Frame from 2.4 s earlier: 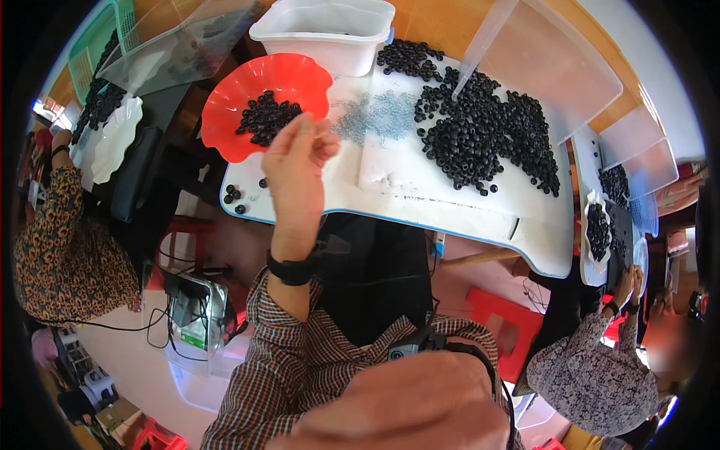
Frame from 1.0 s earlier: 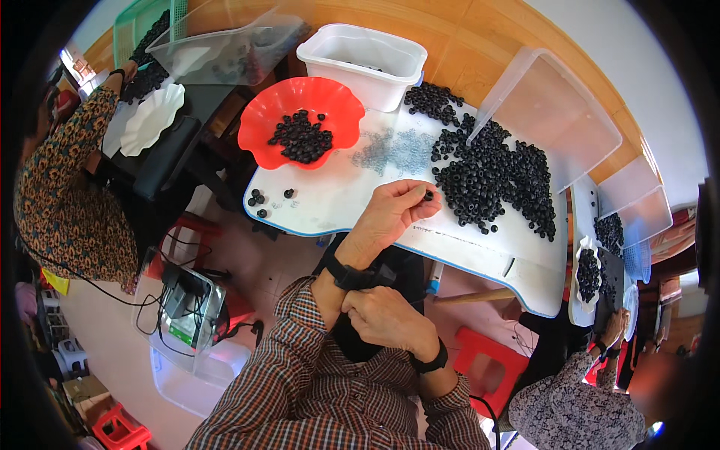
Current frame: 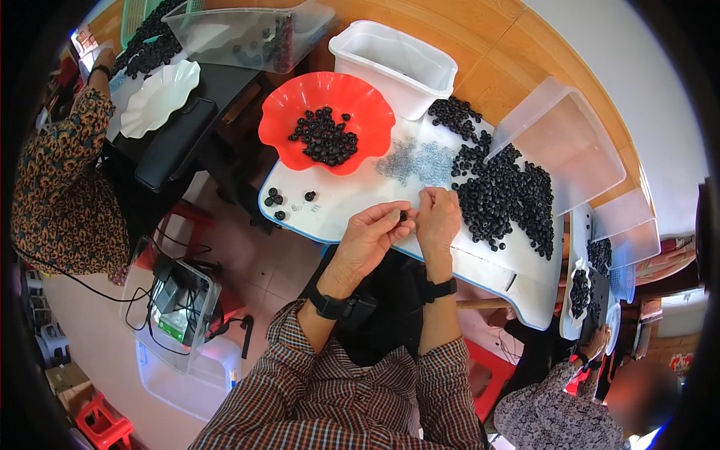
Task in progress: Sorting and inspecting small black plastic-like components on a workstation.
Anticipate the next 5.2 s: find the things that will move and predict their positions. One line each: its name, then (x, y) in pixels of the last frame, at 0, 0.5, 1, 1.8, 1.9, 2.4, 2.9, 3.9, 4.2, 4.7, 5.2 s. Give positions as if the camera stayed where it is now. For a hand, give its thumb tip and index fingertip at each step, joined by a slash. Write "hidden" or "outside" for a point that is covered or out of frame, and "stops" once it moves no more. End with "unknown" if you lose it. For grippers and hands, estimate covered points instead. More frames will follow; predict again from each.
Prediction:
black round plastic cap: (403, 215) (409, 218) (413, 225) (414, 240) (419, 238) (419, 236) (419, 236) (420, 234) (425, 236) (431, 240) (431, 243)
small black plastic insert: hidden hidden hidden hidden hidden hidden (445, 210) (447, 225) (437, 238) stops
left hand: (395, 213)/(407, 204) (401, 216)/(411, 208) (404, 222)/(414, 215) (408, 236)/(419, 230) (412, 233)/(423, 227) (411, 232)/(422, 227) (411, 231)/(422, 227) (412, 228)/(423, 224) (415, 232)/(426, 226) (421, 235)/(432, 227) (424, 239)/(432, 231)
right hand: (426, 193)/(428, 191) (432, 219)/(430, 214) (423, 229)/(424, 228) (421, 243)/(424, 243) (442, 235)/(444, 235) (462, 213)/(461, 200) (453, 214)/(452, 210) (451, 228)/(452, 220) (435, 246)/(438, 232) (434, 249)/(441, 237) (432, 251)/(440, 239)

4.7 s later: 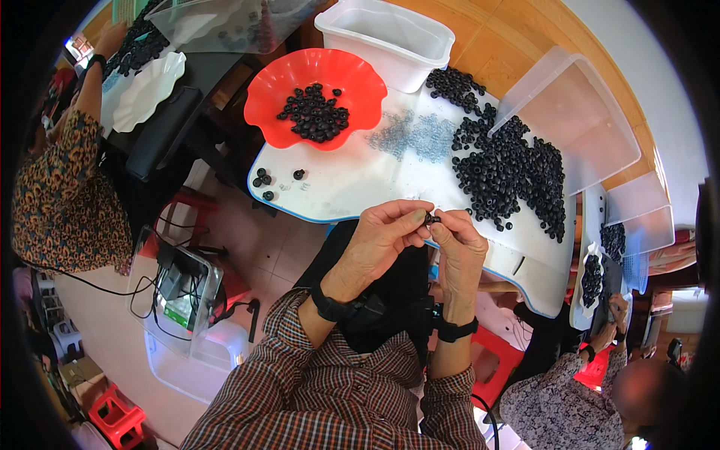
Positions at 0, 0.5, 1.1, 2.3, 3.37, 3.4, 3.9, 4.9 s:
black round plastic cap: (428, 218) (428, 222) (427, 225) (411, 224) hidden hidden hidden hidden
small black plastic insert: (436, 219) (434, 222) (432, 225) (413, 224) hidden hidden hidden hidden
left hand: (417, 213)/(429, 205) (419, 218)/(430, 208) (418, 220)/(427, 217) (403, 212)/(418, 213) (413, 165)/(415, 152) (416, 168)/(418, 154) (418, 169)/(416, 158) (422, 165)/(419, 162)
right hand: (431, 228)/(439, 216) (429, 230)/(437, 217) (429, 232)/(436, 220) (425, 240)/(427, 233) (432, 227)/(435, 222) stops

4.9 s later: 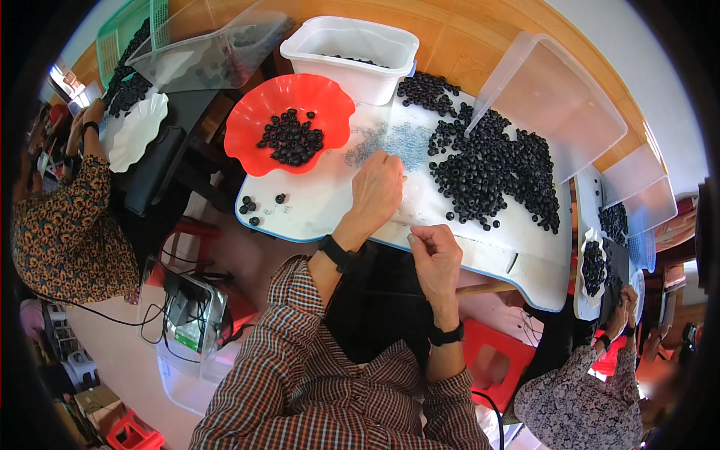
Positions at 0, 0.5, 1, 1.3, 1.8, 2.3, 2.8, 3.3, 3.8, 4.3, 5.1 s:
black round plastic cap: hidden hidden hidden hidden (450, 215) (437, 214) (423, 222) (423, 226) (412, 243) (416, 240) (409, 213)
tiny metal spring: hidden hidden hidden hidden (461, 235) (458, 233) (436, 228) (427, 228) hidden hidden hidden
left hand: (400, 174)/(397, 172) (397, 181)/(396, 173) (402, 192)/(401, 188) (433, 223)/(433, 230) (449, 217)/(449, 206) (440, 218)/(442, 212) (411, 222)/(424, 207) (411, 225)/(424, 214) (407, 244)/(416, 234) (408, 239)/(419, 234) (401, 211)/(411, 204)
right hand: (415, 237)/(417, 233) (415, 238)/(417, 233) (417, 237)/(421, 232) (433, 237)/(437, 225) (460, 242)/(463, 237) (461, 239)/(463, 233) (440, 236)/(444, 227) (430, 235)/(433, 225) (419, 249)/(423, 243) (416, 245)/(420, 244) (448, 197)/(449, 191)

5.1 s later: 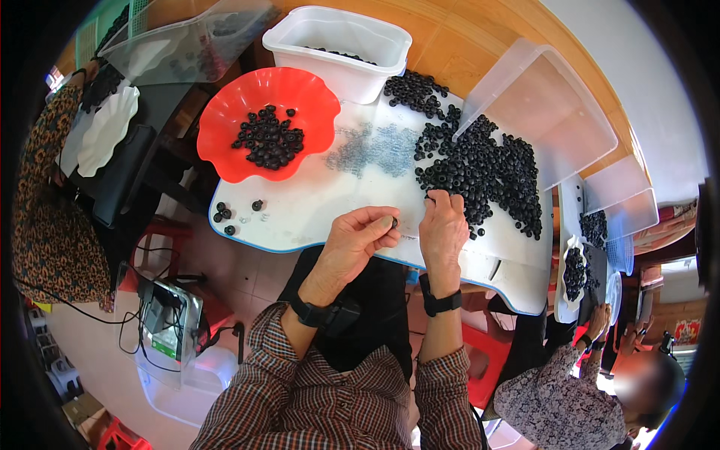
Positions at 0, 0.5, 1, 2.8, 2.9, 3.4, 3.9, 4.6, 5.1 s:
black round plastic cap: (394, 222) (392, 222) (391, 222) (402, 237) (402, 238) (392, 238) (382, 238) (358, 211) (354, 209)
small black plastic insert: (428, 197) (417, 209) (417, 214) (410, 237) (408, 237) (396, 238) (385, 239) (361, 212) (357, 210)
right hand: (433, 203)/(434, 197) (424, 215)/(425, 208) (422, 217)/(421, 207) (410, 242)/(412, 232) (410, 243)/(411, 233) (395, 251)/(399, 245) (400, 248)/(402, 233) unknown

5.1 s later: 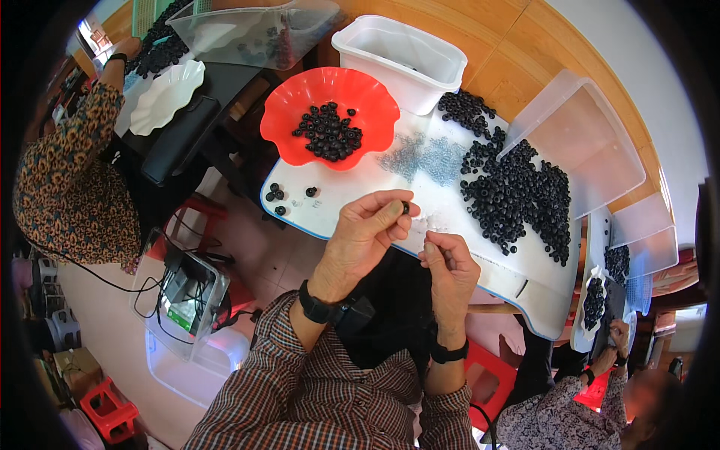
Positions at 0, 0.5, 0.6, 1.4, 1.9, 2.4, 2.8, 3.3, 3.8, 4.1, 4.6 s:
left hand: (394, 203)/(408, 193) (326, 129)/(330, 123) (328, 132)/(330, 124) (403, 183)/(405, 176) (403, 188)/(403, 184) (415, 203)/(416, 200) (425, 206)/(421, 198) (448, 227)/(444, 231) (466, 220)/(472, 211) (466, 225)/(467, 217) (460, 229)/(463, 223)
right hand: (429, 245)/(429, 237) (427, 243)/(427, 236) (429, 242)/(428, 235) (439, 238)/(439, 231) (472, 225)/(475, 206) (473, 230)/(477, 214) (450, 232)/(450, 221) (448, 238)/(451, 230) (470, 246)/(470, 245) stops

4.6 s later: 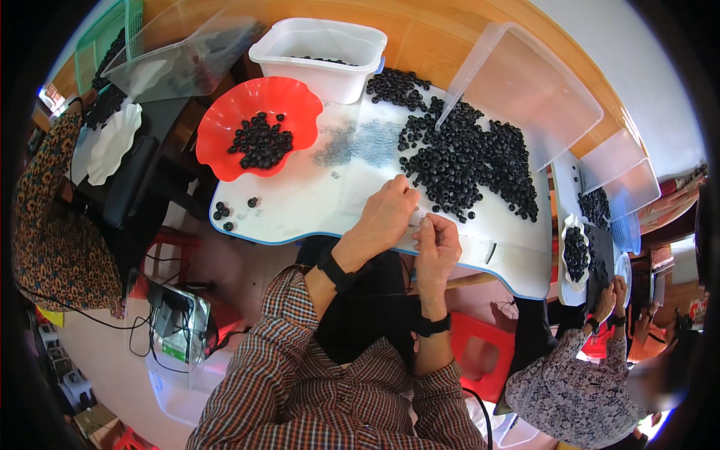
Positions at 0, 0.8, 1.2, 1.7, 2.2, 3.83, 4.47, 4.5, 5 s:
black round plastic cap: (413, 201) (404, 210) (395, 212) (394, 214) (390, 216) (378, 215) (371, 211) stops
tiny metal spring: hidden (422, 214) (412, 215) (400, 215) hidden hidden hidden hidden hidden
left hand: (410, 207)/(412, 200) (393, 206)/(406, 198) (385, 212)/(397, 198) (383, 214)/(398, 200) (382, 214)/(395, 205) (369, 208)/(383, 202) (362, 206)/(376, 201) stops
right hand: (426, 221)/(427, 219) (428, 219)/(428, 215) (417, 221)/(418, 216) (404, 220)/(405, 215) (396, 224)/(399, 219) (417, 207)/(418, 204) (422, 201)/(417, 185) (422, 201)/(416, 186) (417, 190)/(412, 184)

